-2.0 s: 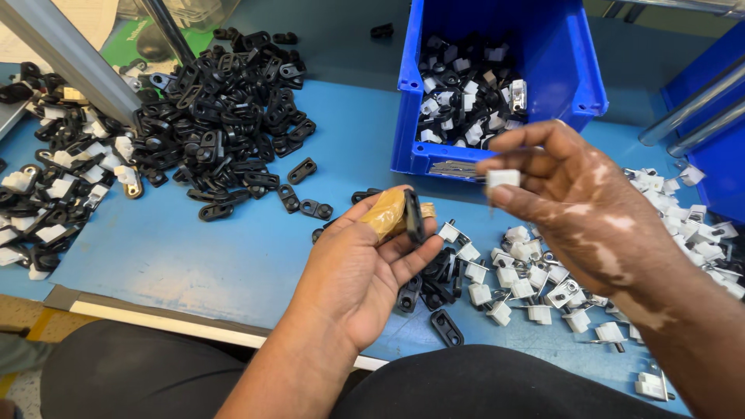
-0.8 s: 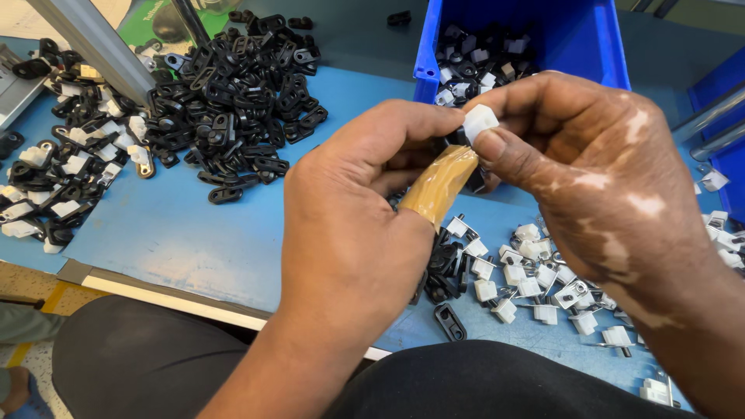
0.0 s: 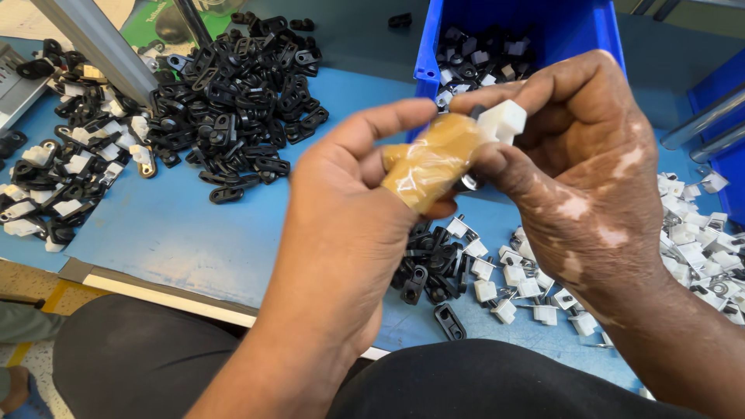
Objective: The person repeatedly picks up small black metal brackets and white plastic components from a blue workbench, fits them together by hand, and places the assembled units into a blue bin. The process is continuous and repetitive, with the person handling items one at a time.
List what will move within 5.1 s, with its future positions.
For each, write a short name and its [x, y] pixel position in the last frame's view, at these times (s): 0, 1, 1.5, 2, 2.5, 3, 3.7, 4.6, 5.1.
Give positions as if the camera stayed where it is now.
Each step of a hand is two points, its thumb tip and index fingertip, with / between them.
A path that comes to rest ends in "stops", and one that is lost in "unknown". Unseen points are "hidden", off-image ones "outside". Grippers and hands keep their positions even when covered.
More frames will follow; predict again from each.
black oval bracket: [475, 145] [481, 118] [453, 132] [424, 147] [474, 121] [476, 135] hidden hidden hidden
white plastic block with metal tab: [501, 122] [529, 105] [534, 126] [453, 162] [470, 167] [483, 175] hidden hidden hidden
black oval bracket: hidden hidden hidden hidden hidden hidden hidden [356, 184] [393, 204]
white plastic block with metal tab: hidden hidden hidden hidden hidden hidden hidden [503, 199] [433, 172]
left hand: [446, 158]/[437, 114] [440, 134]/[442, 106] [454, 125]/[445, 91] [401, 126]/[407, 101] [433, 155]/[434, 111] [444, 175]/[435, 138] [388, 189]/[384, 175] [344, 201]/[354, 165] [373, 197]/[389, 177]
right hand: [480, 155]/[519, 108] [486, 127]/[518, 86] [477, 117]/[497, 111] [448, 194]/[462, 143] [435, 217]/[490, 142] [457, 224]/[500, 143] [610, 174]/[612, 176] [496, 199]/[493, 200] [436, 192]/[435, 157]

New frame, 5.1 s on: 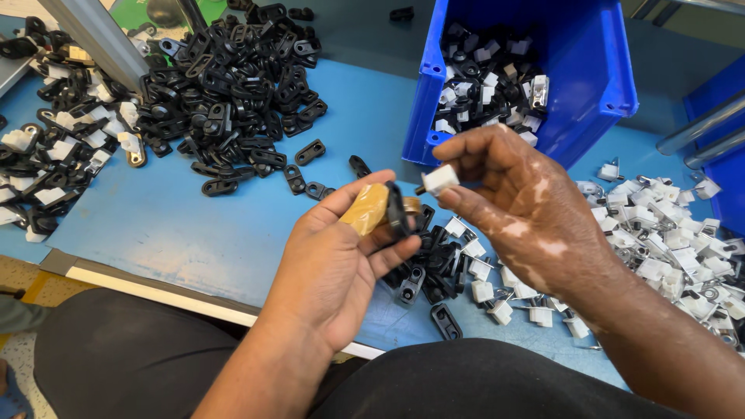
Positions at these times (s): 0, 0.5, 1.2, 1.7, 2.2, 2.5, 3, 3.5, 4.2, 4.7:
black oval bracket: [397, 211] [401, 195] [420, 173] [430, 184] [436, 159] [453, 124] [442, 134] [429, 145] [464, 157] [573, 36]
white plastic block with metal tab: [440, 179] [429, 191] [438, 155] [457, 159] [473, 133] [505, 100] [518, 133] [458, 174] [477, 180] [578, 16]
left hand: [377, 204]/[393, 182] [382, 203]/[409, 196] [404, 179]/[394, 135] [406, 170]/[407, 138] [406, 175]/[384, 121] [412, 140]/[392, 109] [433, 140]/[408, 97] [417, 129]/[403, 88] [424, 168]/[419, 118] [320, 162]/[367, 163]
right hand: [443, 201]/[442, 163] [440, 200]/[427, 170] [439, 184]/[447, 130] [447, 192]/[480, 142] [451, 167]/[498, 122] [471, 127]/[522, 86] [465, 132]/[482, 115] [438, 207]/[466, 144] [440, 228]/[502, 150] [540, 99]/[546, 96]

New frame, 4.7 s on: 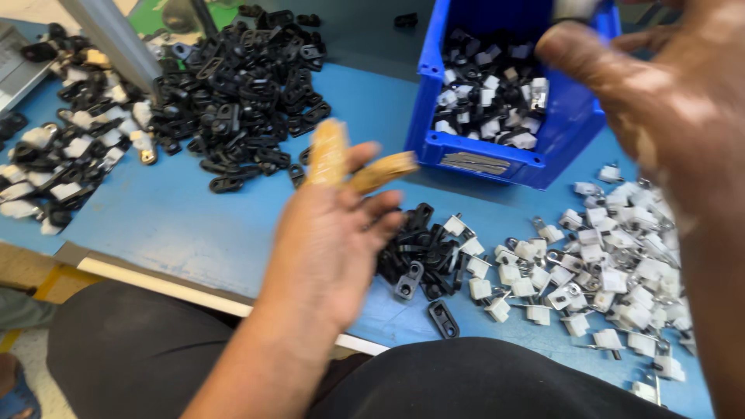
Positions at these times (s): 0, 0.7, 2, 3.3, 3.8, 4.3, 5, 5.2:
black oval bracket: hidden hidden hidden [387, 189] [432, 189] [440, 180] [460, 198] [457, 209]
white plastic block with metal tab: hidden hidden hidden hidden [488, 220] [477, 190] [488, 179] [479, 180]
left hand: [326, 144]/[371, 148] [280, 236]/[282, 216] [365, 142]/[335, 116] [373, 204]/[384, 166] [408, 211]/[421, 179] [428, 204]/[440, 175] [439, 211]/[460, 171] [440, 182]/[451, 178]
right hand: [536, 87]/[543, 86] [531, 134]/[546, 131] [633, 145]/[635, 146] [488, 245]/[491, 231] [479, 227]/[489, 219] [472, 201]/[473, 184] [483, 196]/[494, 168] [481, 200]/[494, 164]

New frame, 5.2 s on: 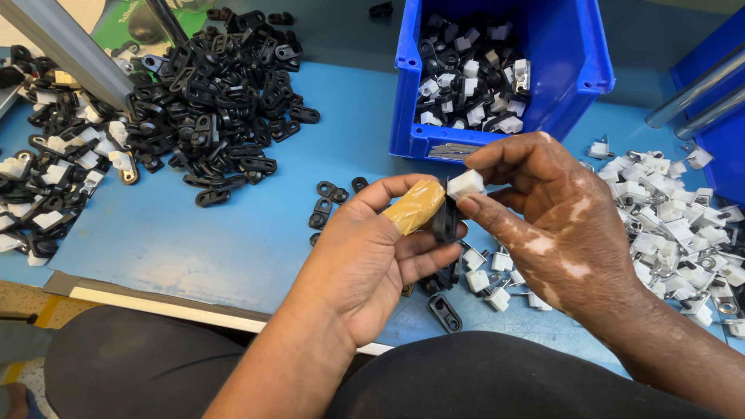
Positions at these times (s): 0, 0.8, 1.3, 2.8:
black oval bracket: [446, 216] [451, 194] [455, 161] [490, 164]
white plastic block with metal tab: [466, 185] [470, 181] [475, 154] [528, 148]
left hand: [424, 191]/[436, 184] [427, 181]/[444, 182] [441, 187]/[448, 133] [473, 152]/[466, 141]
right hand: [469, 206]/[479, 166] [474, 193]/[465, 167] [479, 178]/[484, 145] [506, 167]/[516, 128]

